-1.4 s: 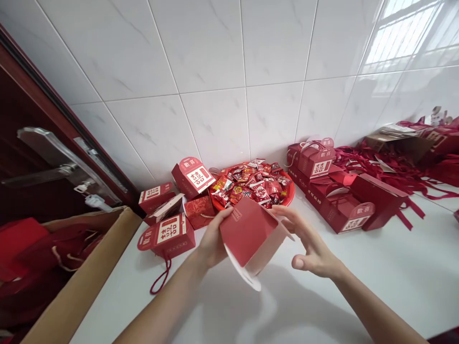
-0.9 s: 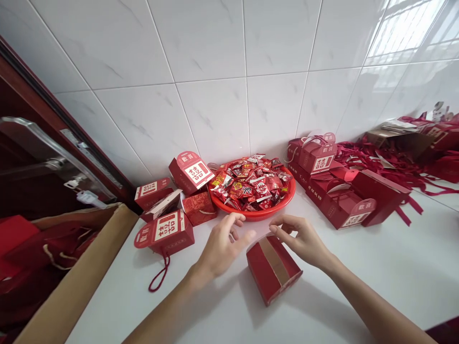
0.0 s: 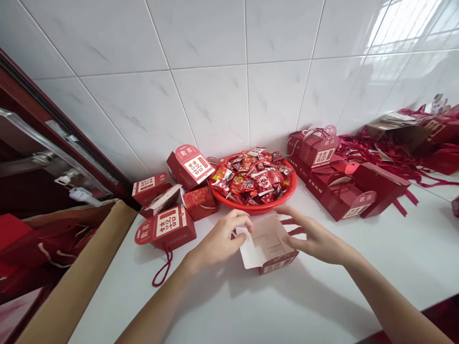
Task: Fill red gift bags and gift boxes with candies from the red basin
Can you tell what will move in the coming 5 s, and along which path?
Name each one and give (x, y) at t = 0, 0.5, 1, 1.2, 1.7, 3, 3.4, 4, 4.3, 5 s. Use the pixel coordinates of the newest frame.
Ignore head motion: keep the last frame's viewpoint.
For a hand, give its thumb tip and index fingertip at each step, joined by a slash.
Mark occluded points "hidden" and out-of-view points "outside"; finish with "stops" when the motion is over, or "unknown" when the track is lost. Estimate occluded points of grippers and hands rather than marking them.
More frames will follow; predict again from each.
large orange-red candy packet: hidden hidden hidden hidden hidden (244, 172) (240, 164) (278, 144) (277, 150) (263, 183)
small dark red wrapped candy: hidden hidden hidden hidden hidden hidden hidden (241, 174) (244, 180) (262, 242)
left hand: (243, 233)/(254, 232) (240, 244)/(249, 221) (241, 197)/(245, 193) (243, 191)/(243, 174) (238, 181)/(242, 182) (235, 168)/(237, 168) (229, 163)/(231, 164) (237, 174)/(238, 170) (242, 173)/(246, 171) (244, 231)/(251, 229)
right hand: (282, 237)/(269, 210) (286, 229)/(281, 225) (268, 183)/(264, 176) (262, 182)/(256, 170) (259, 160)/(262, 154) (272, 159)/(273, 156) (264, 163)/(268, 161) (287, 145)/(290, 148) (283, 148)/(284, 149) (269, 189)/(270, 183)

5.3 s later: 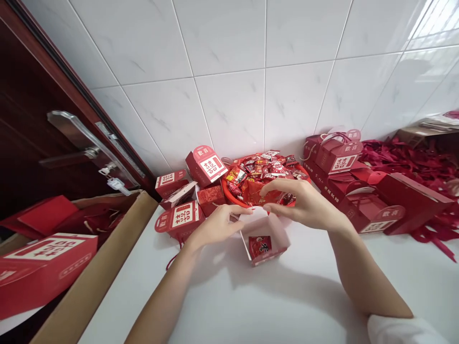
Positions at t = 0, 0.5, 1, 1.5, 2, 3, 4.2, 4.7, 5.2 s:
red gift box with white interior: (263, 238) (260, 249) (260, 246) (256, 248) (254, 247) (261, 249) (429, 107) (366, 149) (368, 151)
large orange-red candy packet: (258, 194) (256, 244) (256, 250) (256, 250) hidden hidden hidden hidden hidden
left hand: (242, 224)/(257, 213) (240, 228)/(256, 215) (238, 226)/(255, 212) (245, 234)/(253, 208) (250, 232)/(255, 208) (262, 261)/(260, 237) (247, 213)/(251, 209) stops
right hand: (264, 210)/(260, 203) (262, 228)/(249, 229) (274, 244)/(280, 252) (265, 251)/(253, 238) (271, 263)/(265, 265) (264, 249)/(265, 234) (420, 104)/(447, 87) (349, 142)/(366, 137) unknown

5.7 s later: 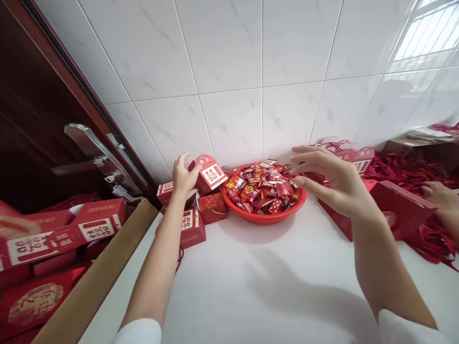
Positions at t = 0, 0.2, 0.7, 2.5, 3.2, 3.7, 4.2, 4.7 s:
red gift box with white interior: (207, 175) (205, 176) (232, 208) (267, 249) (262, 250) stops
handful of red wrapped candies: hidden hidden hidden hidden hidden (269, 178) (264, 183) (260, 183)
left hand: (199, 169)/(194, 158) (198, 170)/(200, 163) (232, 214)/(227, 222) (261, 255)/(255, 235) (255, 209)/(250, 203) (256, 209)/(261, 201) (256, 191)/(254, 180) (254, 194)/(256, 179)
right hand: (294, 182)/(290, 170) (283, 188)/(276, 177) (271, 196)/(261, 180) unknown

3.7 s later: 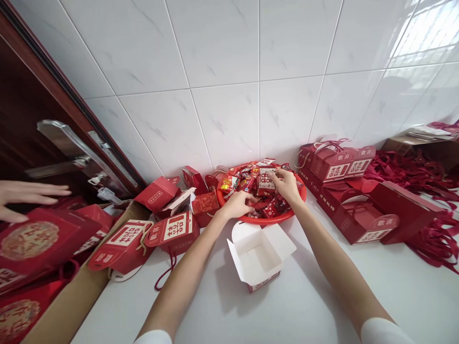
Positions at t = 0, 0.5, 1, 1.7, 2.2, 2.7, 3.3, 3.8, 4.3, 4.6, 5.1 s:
handful of red wrapped candies: (268, 179) (262, 184) (257, 183) (276, 178) (278, 176) (280, 175) (280, 175) (275, 180) (268, 179) (265, 181) (274, 179)
left hand: (254, 211)/(259, 203) (253, 192)/(251, 181) (251, 196)/(253, 179) (262, 214)/(267, 206) (268, 219)/(260, 217) (266, 220)/(263, 217) (261, 187)/(259, 185) (256, 180)/(257, 178) (260, 185)/(256, 168) (263, 186)/(257, 168) (266, 189)/(264, 169)
right hand: (269, 172)/(274, 181) (264, 175)/(265, 173) (258, 187)/(260, 180) (277, 178)/(279, 174) (277, 177)/(279, 176) (280, 176)/(282, 174) (281, 174)/(283, 175) (273, 176)/(274, 177) (267, 183)/(267, 177) (265, 186)/(266, 173) (268, 183)/(271, 178)

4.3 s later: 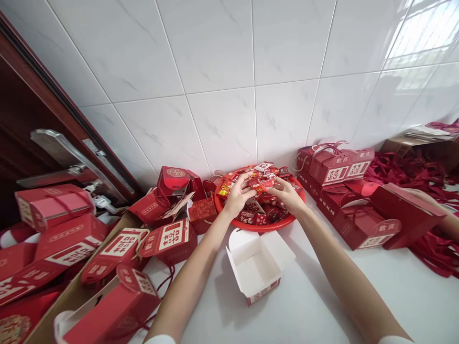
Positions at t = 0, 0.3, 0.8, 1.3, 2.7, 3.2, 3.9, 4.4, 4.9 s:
handful of red wrapped candies: (266, 183) (263, 186) (272, 183) (273, 181) (283, 178) stops
left hand: (258, 191)/(254, 173) (261, 192)/(254, 173) (264, 194)/(262, 174) (265, 192)/(259, 178) (268, 222)/(270, 213) (272, 223)/(268, 215) (270, 218)/(267, 216) (259, 190)/(258, 189) (257, 185)/(255, 184)
right hand: (264, 188)/(264, 182) (262, 192)/(264, 177) (266, 189)/(269, 182) (268, 185)/(267, 182) (278, 178)/(281, 175) (277, 179)/(280, 176) (276, 179)/(279, 177) (277, 179)/(281, 177) (275, 180)/(276, 176)

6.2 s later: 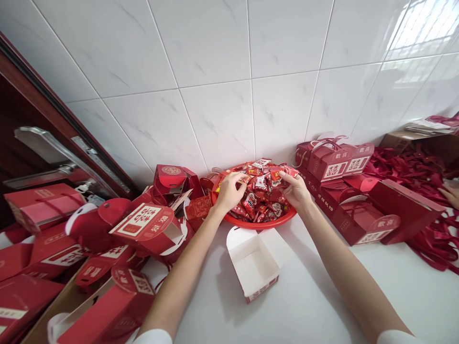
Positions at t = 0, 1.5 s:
left hand: (245, 184)/(250, 180) (260, 192)/(260, 181)

